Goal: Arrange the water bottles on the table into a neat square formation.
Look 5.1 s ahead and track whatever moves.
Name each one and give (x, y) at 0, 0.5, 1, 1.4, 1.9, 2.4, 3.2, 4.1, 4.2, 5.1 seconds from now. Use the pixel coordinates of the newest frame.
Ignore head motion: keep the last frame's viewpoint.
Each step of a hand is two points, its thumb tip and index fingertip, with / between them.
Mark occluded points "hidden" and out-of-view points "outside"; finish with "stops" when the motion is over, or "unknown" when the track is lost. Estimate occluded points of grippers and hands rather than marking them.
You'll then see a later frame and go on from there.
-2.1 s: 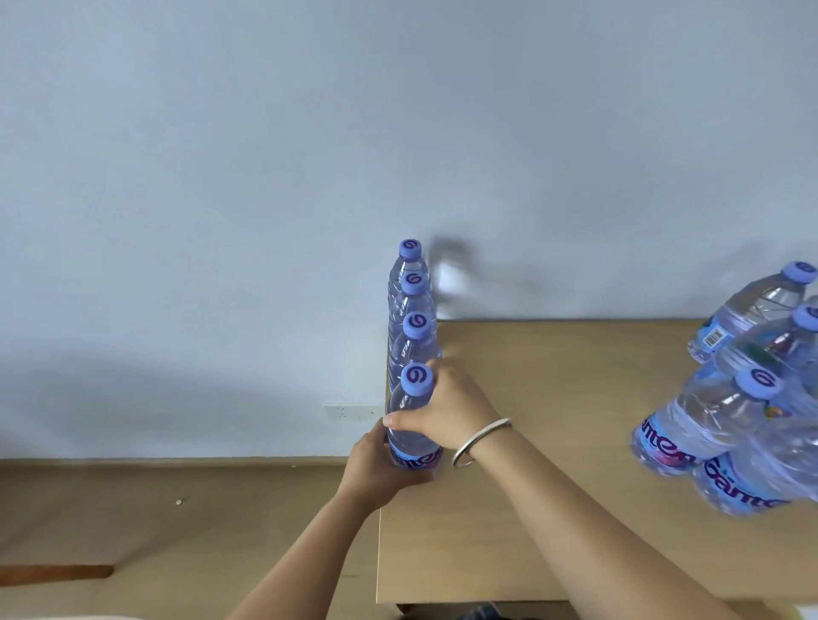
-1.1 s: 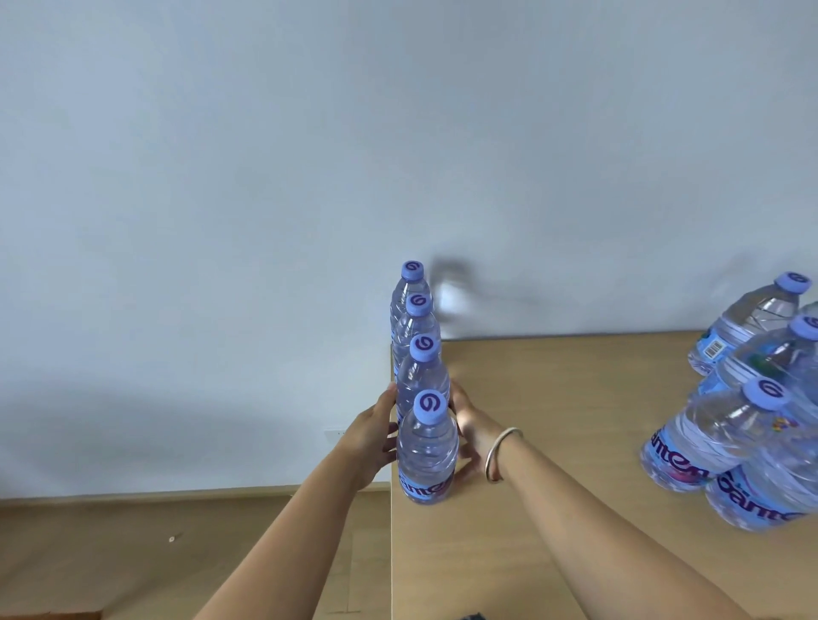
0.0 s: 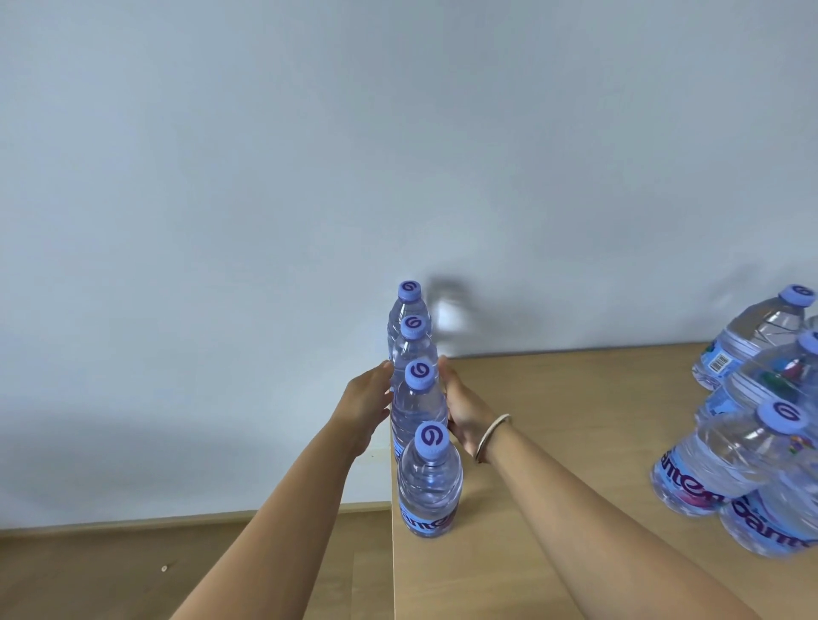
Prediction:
water bottle with blue cap: (723, 459) (723, 459) (723, 459) (723, 459) (723, 459) (738, 461) (683, 418) (602, 351) (594, 366) (469, 353)
left hand: (397, 363)/(415, 375) (408, 319)/(427, 323) (417, 343)/(410, 317) (396, 338)/(416, 330) (528, 412)/(500, 338) (815, 452)/(772, 383) (719, 311)/(671, 347) (633, 322)/(586, 312) (622, 338)/(568, 326) (512, 411)/(467, 392)
right hand: (437, 355)/(401, 378) (473, 492)/(456, 465) (406, 536)/(421, 472) (415, 542)/(426, 462) (533, 465)/(526, 435) (731, 517)/(745, 499) (730, 526)/(717, 447) (667, 347)/(620, 336) (624, 314)/(606, 300) (466, 346)/(477, 327)

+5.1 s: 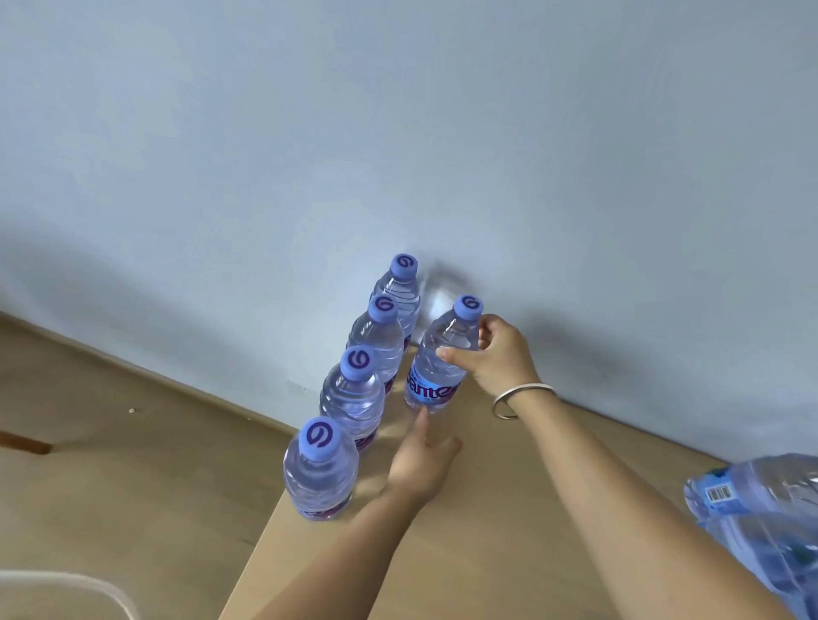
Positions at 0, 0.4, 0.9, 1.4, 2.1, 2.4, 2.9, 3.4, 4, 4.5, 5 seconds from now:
water bottle with blue cap: (442, 358) (437, 330) (446, 317) stops
water bottle with blue cap: hidden hidden hidden outside (687, 598) (622, 566) (497, 446) (434, 390) (429, 373) (430, 364) (430, 364)
left hand: (457, 437)/(426, 394) (452, 400)/(420, 372) (466, 428)/(439, 387) outside/(620, 577) outside outside (470, 556)/(473, 515) (431, 494)/(416, 433) (433, 467)/(413, 408) (531, 529)/(510, 463) outside
right hand: (439, 350)/(461, 335) (434, 326)/(448, 313) (446, 336)/(491, 301) outside (816, 608)/(804, 587) (694, 570)/(687, 502) (500, 461)/(531, 401) (419, 397)/(447, 356) (414, 379)/(443, 342) (561, 459)/(585, 423) outside

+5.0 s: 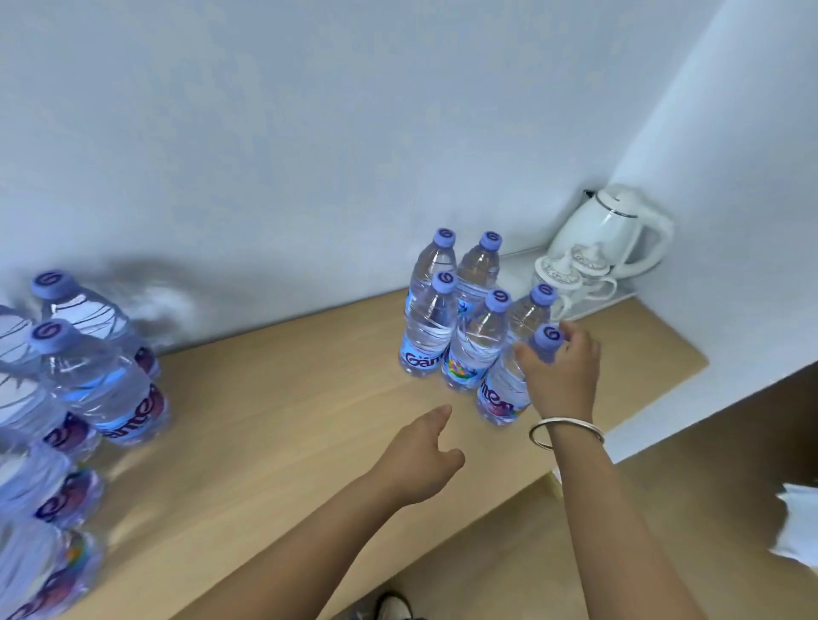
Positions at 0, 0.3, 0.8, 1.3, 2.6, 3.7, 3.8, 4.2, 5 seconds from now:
water bottle with blue cap: (516, 377) (513, 381) (396, 354) (266, 366) (101, 421) (88, 451) (87, 448) (86, 448) (91, 435)
left hand: (459, 444)/(447, 394) (453, 450)/(437, 393) (375, 454)/(373, 394) (307, 475)/(254, 416) (155, 503)/(150, 478) (175, 507)/(149, 476) (173, 499)/(144, 471) (206, 493)/(195, 485) (422, 414)/(404, 381)
right hand: (516, 344)/(549, 325) (503, 352)/(526, 342) (418, 287)/(422, 291) (224, 317)/(261, 293) outside/(48, 356) (54, 459)/(59, 390) (57, 454)/(58, 386) (74, 462)/(88, 380) (471, 311)/(502, 301)

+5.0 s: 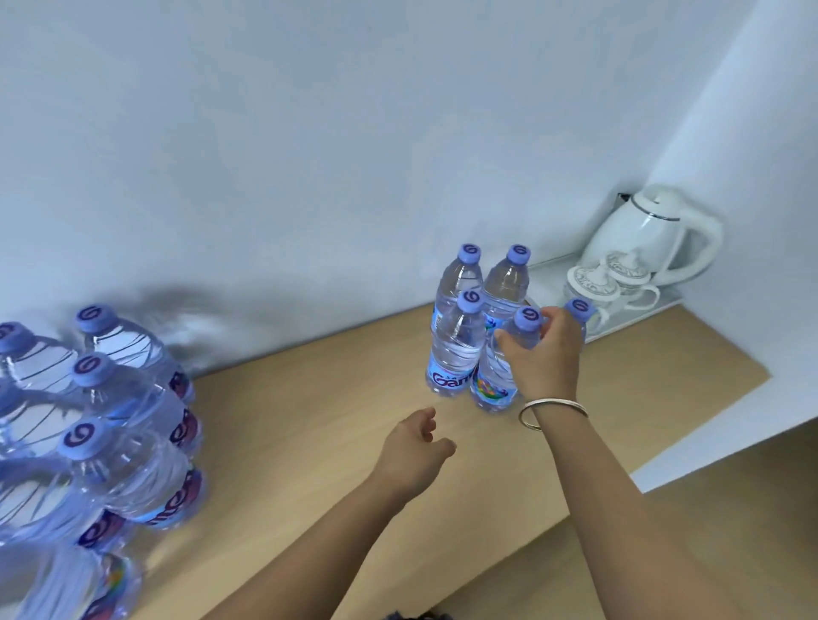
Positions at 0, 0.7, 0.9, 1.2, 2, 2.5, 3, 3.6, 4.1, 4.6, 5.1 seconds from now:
water bottle with blue cap: (505, 360) (466, 368) (415, 386) (345, 378) (183, 524) (145, 545) (144, 545) (136, 554) stops
water bottle with blue cap: (456, 343) (456, 343) (456, 343) (456, 343) (456, 343) (456, 343) (456, 343) (456, 343) (455, 346) (428, 334) (363, 328)
left hand: (450, 439)/(430, 403) (427, 417)/(430, 411) (387, 482)/(409, 434) (349, 485)/(324, 420) (215, 596)/(177, 560) (208, 608)/(188, 581) (209, 610)/(181, 593) (329, 509)/(315, 484) (401, 409)/(386, 388) (426, 411)/(389, 352) (391, 440)/(377, 401)
right hand: (498, 330)/(532, 319) (478, 313)/(479, 317) (421, 324)/(413, 314) (311, 330)/(346, 322) (97, 559)/(103, 511) (87, 582)/(79, 521) (94, 585)/(86, 508) (320, 395)/(325, 367) (435, 324)/(462, 312) (416, 282)/(443, 278) (331, 276)/(366, 256)

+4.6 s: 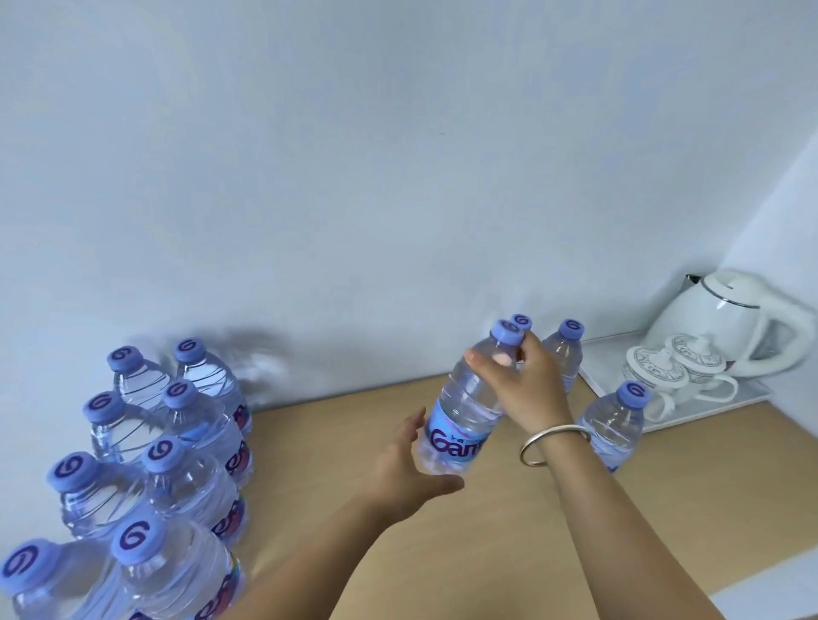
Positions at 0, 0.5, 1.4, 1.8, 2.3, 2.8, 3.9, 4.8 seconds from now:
water bottle with blue cap: (470, 400) (407, 387) (272, 422) (266, 396) (257, 380) (257, 367) stops
water bottle with blue cap: (519, 325) (519, 325) (519, 325) (519, 325) (519, 325) (519, 325) (426, 364) (320, 392)
left hand: (462, 480)/(431, 412) (421, 504)/(413, 461) (332, 495)/(289, 449) (330, 457)/(280, 438) (318, 430)/(271, 422) (328, 451)/(290, 430) (437, 432)/(380, 375) (350, 488)/(334, 444)
right hand: (462, 349)/(488, 347) (383, 338)/(417, 321) (259, 427)/(264, 390) (260, 398)/(256, 365) (257, 380)/(249, 346) (306, 362)/(327, 339) (419, 297)/(444, 289) (281, 343)/(298, 312)

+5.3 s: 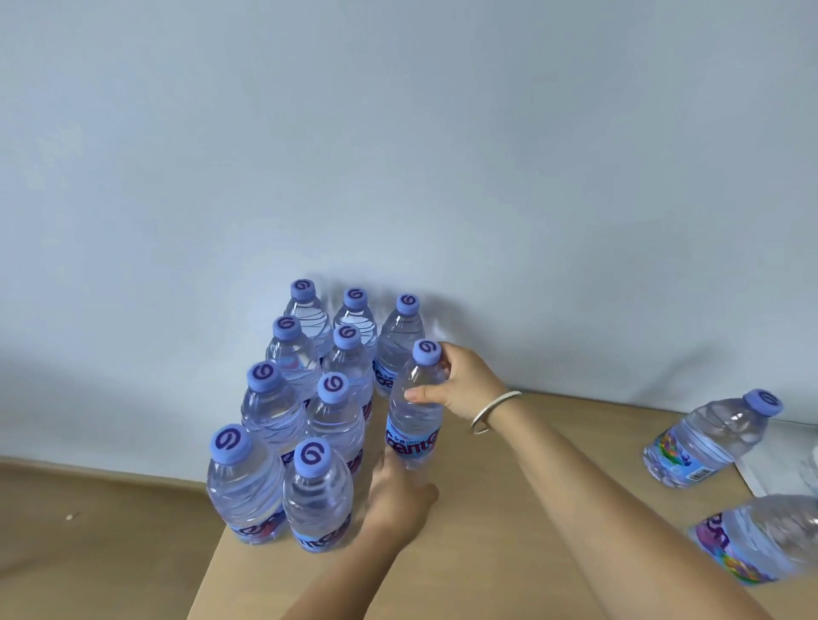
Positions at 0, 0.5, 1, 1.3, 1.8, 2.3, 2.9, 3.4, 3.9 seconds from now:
water bottle with blue cap: (415, 407) (394, 385) (396, 382) stops
water bottle with blue cap: (709, 440) (709, 440) (709, 440) (709, 440) (699, 437) (654, 413) (529, 375) (481, 377) (422, 432)
left hand: (432, 490)/(407, 444) (416, 467)/(385, 430) (423, 463)/(384, 427) (454, 468)/(422, 439) (561, 478)/(538, 437) (553, 465)/(535, 427) (534, 464)/(502, 413) (483, 464)/(460, 409) (449, 502)/(408, 462)
right hand: (402, 397)/(411, 362) (381, 380)/(392, 347) (382, 383)/(396, 344) (478, 347)/(497, 327) (709, 399)/(777, 404) (662, 379)/(672, 387) (533, 346)/(541, 346) (485, 364)/(490, 337) (406, 422)/(424, 397)

